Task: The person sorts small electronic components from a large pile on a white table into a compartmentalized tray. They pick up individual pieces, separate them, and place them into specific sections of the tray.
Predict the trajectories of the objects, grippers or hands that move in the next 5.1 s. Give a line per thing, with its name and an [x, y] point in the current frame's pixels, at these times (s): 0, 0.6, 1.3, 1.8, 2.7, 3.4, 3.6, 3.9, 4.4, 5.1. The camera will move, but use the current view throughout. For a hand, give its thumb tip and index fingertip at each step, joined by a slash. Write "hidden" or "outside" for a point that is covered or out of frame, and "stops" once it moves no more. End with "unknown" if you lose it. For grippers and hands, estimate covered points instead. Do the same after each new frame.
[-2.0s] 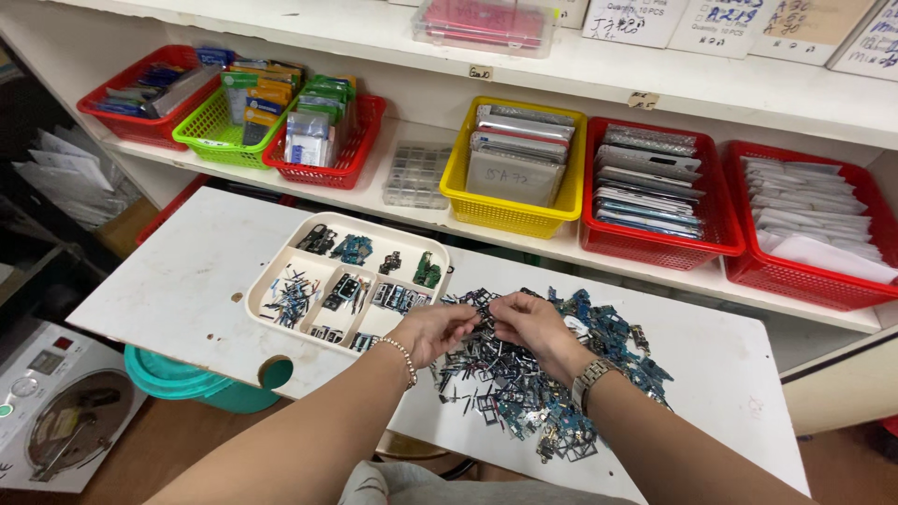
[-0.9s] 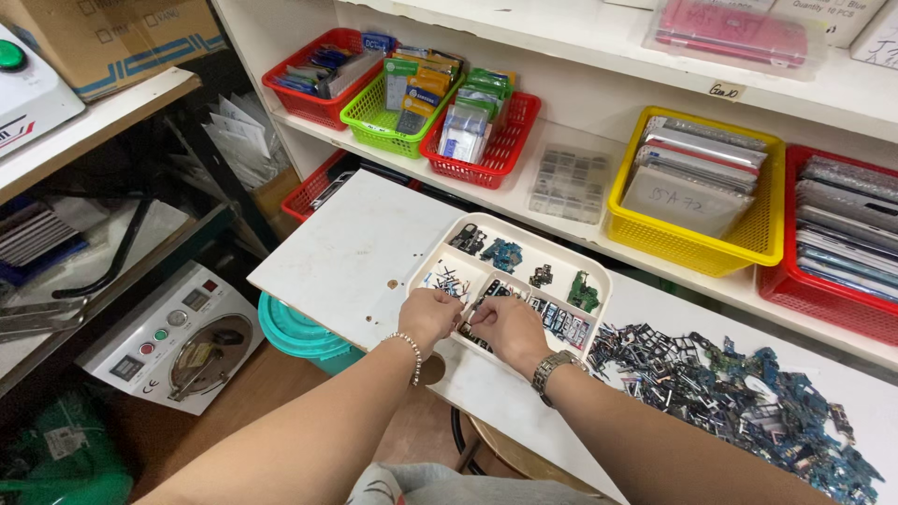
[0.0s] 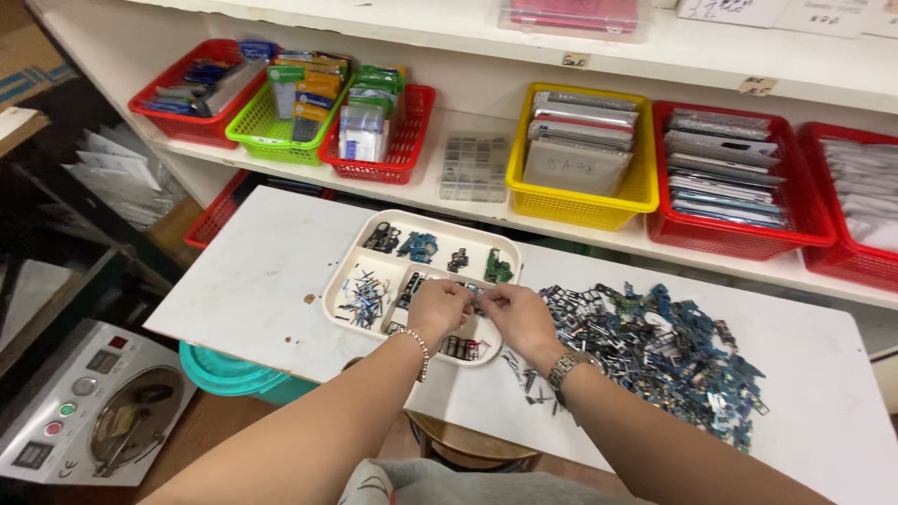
small dark SIM tray: hidden hidden hidden [554, 349] [579, 319] [515, 311] [465, 332] [444, 336] hidden hidden
left hand: [470, 293]/[473, 302] [554, 346]/[546, 333] [537, 354]/[544, 340] [533, 365]/[534, 354] [555, 336]/[553, 330] [493, 315]/[493, 321] [435, 315]/[432, 319] [430, 320]/[429, 324] [495, 301]/[492, 303] [560, 343]/[558, 344]
right hand: [483, 302]/[486, 302] [582, 361]/[579, 340] [576, 370]/[575, 351] [576, 367]/[572, 348] [592, 317]/[583, 312] [524, 309]/[523, 308] [471, 326]/[471, 321] [451, 337]/[453, 332] [518, 309]/[516, 304] [586, 342]/[588, 337]

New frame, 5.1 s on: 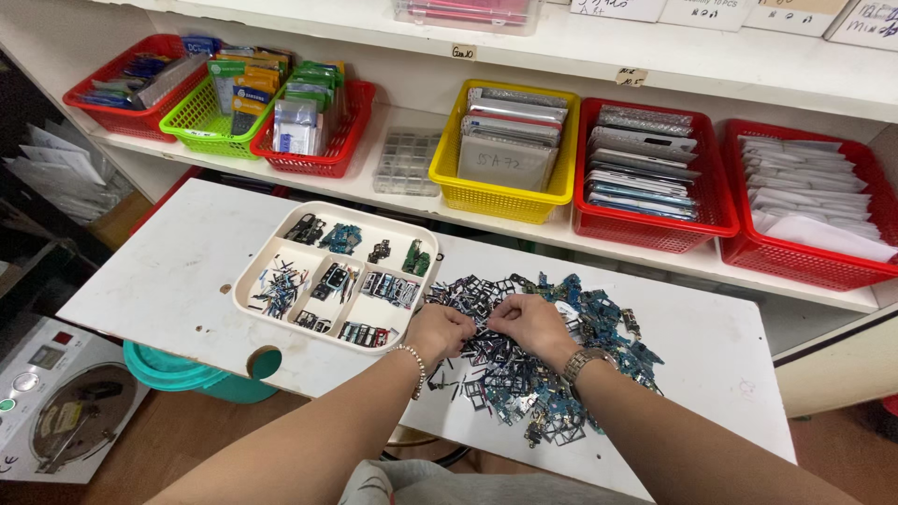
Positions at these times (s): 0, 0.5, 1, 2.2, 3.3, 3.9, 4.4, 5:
silver-edged SIM tray: [480, 324] [483, 305] [477, 310] [373, 330] hidden hidden hidden hidden
silver-edged SIM tray: hidden hidden hidden hidden [502, 321] [495, 309] [427, 304] [373, 333]
left hand: [472, 329]/[471, 330] [474, 311]/[475, 308] [463, 316]/[467, 316] [368, 316]/[369, 325] [490, 321]/[491, 324] [490, 307]/[492, 310] [420, 303]/[421, 301] [366, 329]/[365, 327]
right hand: [490, 327]/[495, 322] [508, 329]/[507, 316] [484, 304]/[484, 304] [383, 321]/[381, 322] [512, 328]/[517, 317] [515, 317]/[517, 315] [434, 297]/[438, 292] [379, 329]/[382, 328]

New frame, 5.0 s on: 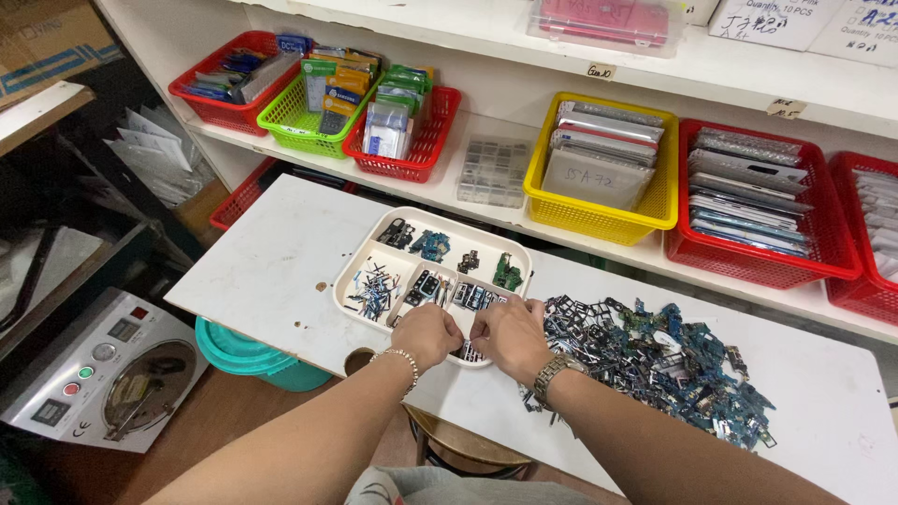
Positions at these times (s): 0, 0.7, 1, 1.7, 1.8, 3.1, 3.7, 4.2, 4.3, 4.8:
small dark phone parts: hidden hidden hidden [570, 348] [573, 342] [569, 323] [496, 308] [398, 281] stops
left hand: [457, 343]/[456, 341] [549, 363]/[545, 354] [558, 382]/[545, 364] [565, 346]/[565, 346] [568, 340]/[570, 342] [561, 320]/[563, 318] [491, 312]/[481, 302] [392, 286]/[392, 281] [381, 286]/[380, 281] [384, 270]/[384, 273]
right hand: [477, 346]/[479, 346] [595, 364]/[589, 357] [600, 367]/[596, 362] [580, 339]/[574, 340] [586, 333]/[577, 335] [575, 307]/[566, 313] [503, 310]/[497, 310] [401, 283]/[400, 286] [388, 280]/[386, 285] [400, 272]/[401, 272]

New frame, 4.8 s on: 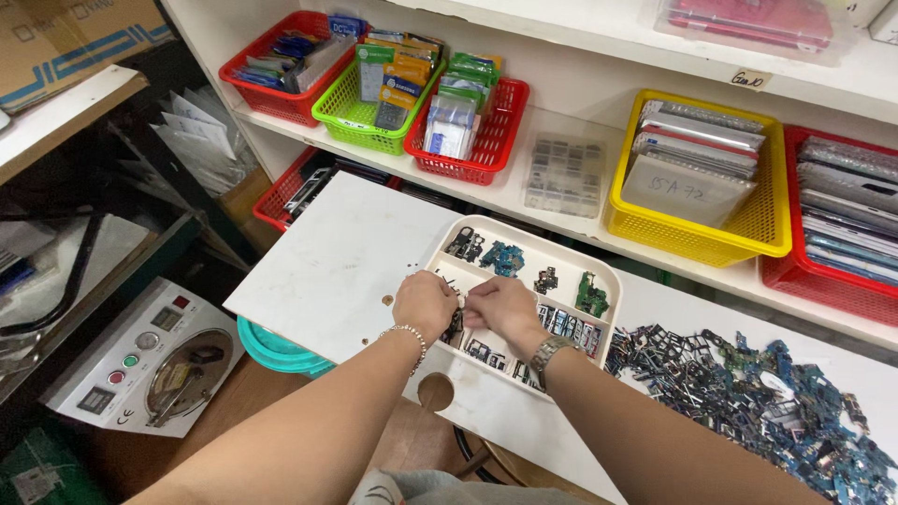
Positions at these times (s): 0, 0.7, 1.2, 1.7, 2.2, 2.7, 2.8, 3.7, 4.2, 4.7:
small dark phone parts: [462, 302] [509, 305] hidden hidden hidden hidden hidden hidden hidden hidden
black SIM tray with side keys: hidden hidden hidden hidden [652, 395] [666, 381] [667, 380] [675, 392] [600, 364] [532, 339]
left hand: [451, 294]/[450, 296] [511, 318]/[506, 324] [615, 350]/[612, 359] [636, 424]/[628, 399] [639, 397]/[631, 391] [646, 376]/[643, 371] [647, 375]/[645, 371] [662, 395]/[652, 390] [578, 365]/[573, 363] [524, 338]/[518, 330]
right hand: [470, 298]/[470, 297] [518, 299]/[529, 304] [670, 369]/[669, 361] [681, 434]/[685, 397] [675, 407]/[673, 393] [701, 386]/[678, 378] [705, 386]/[680, 378] [691, 387]/[684, 383] [615, 340]/[611, 336] [556, 375]/[560, 370]

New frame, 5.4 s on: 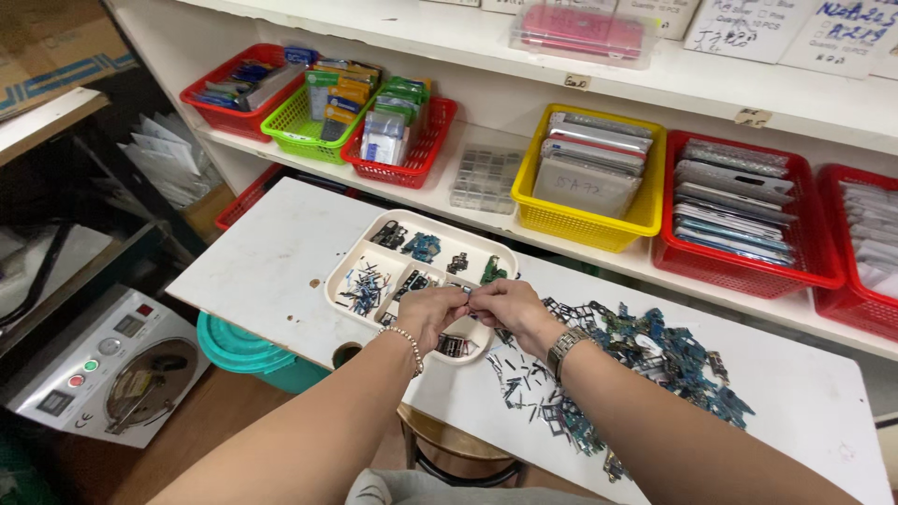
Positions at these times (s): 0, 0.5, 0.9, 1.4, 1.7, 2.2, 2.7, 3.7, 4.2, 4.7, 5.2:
black SIM tray with side keys: [469, 299] [399, 290] [370, 275] [371, 268] hidden hidden hidden hidden hidden hidden hidden
left hand: [465, 296]/[464, 291] [391, 281]/[392, 279] [361, 278]/[362, 280] [366, 267]/[365, 268] [400, 257]/[402, 261] [507, 299]/[510, 303] [547, 351]/[549, 350] [554, 334]/[556, 332] [554, 329]/[555, 329] [556, 325]/[558, 330] [556, 320]/[557, 327]
right hand: [473, 298]/[474, 300] [403, 278]/[399, 280] [375, 273]/[376, 270] [372, 263]/[374, 264] [409, 256]/[406, 257] [559, 312]/[558, 311] [566, 381]/[581, 357] [567, 331]/[562, 332] [584, 321]/[572, 330] [586, 316]/[577, 324] [569, 333]/[569, 331]

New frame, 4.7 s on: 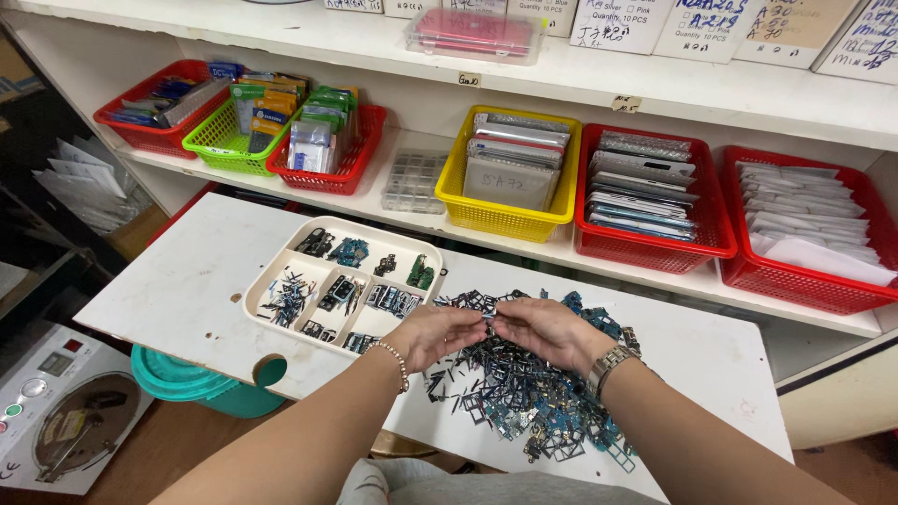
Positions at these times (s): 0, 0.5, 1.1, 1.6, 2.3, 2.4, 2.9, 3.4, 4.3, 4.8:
left hand: [476, 314]/[480, 319] [480, 309]/[483, 316] [438, 298]/[443, 300] [301, 274]/[314, 275] [301, 271]/[300, 277] [304, 274]/[305, 277] [392, 271]/[397, 278] [530, 319]/[544, 309] [531, 341]/[536, 324] [535, 338]/[535, 332]
right hand: [503, 302]/[496, 310] [488, 320]/[490, 319] [443, 304]/[440, 302] [324, 269]/[323, 272] [318, 273]/[319, 270] [311, 273]/[311, 260] [400, 276]/[398, 275] [569, 340]/[577, 328] [561, 358]/[576, 343] [591, 346]/[599, 325]

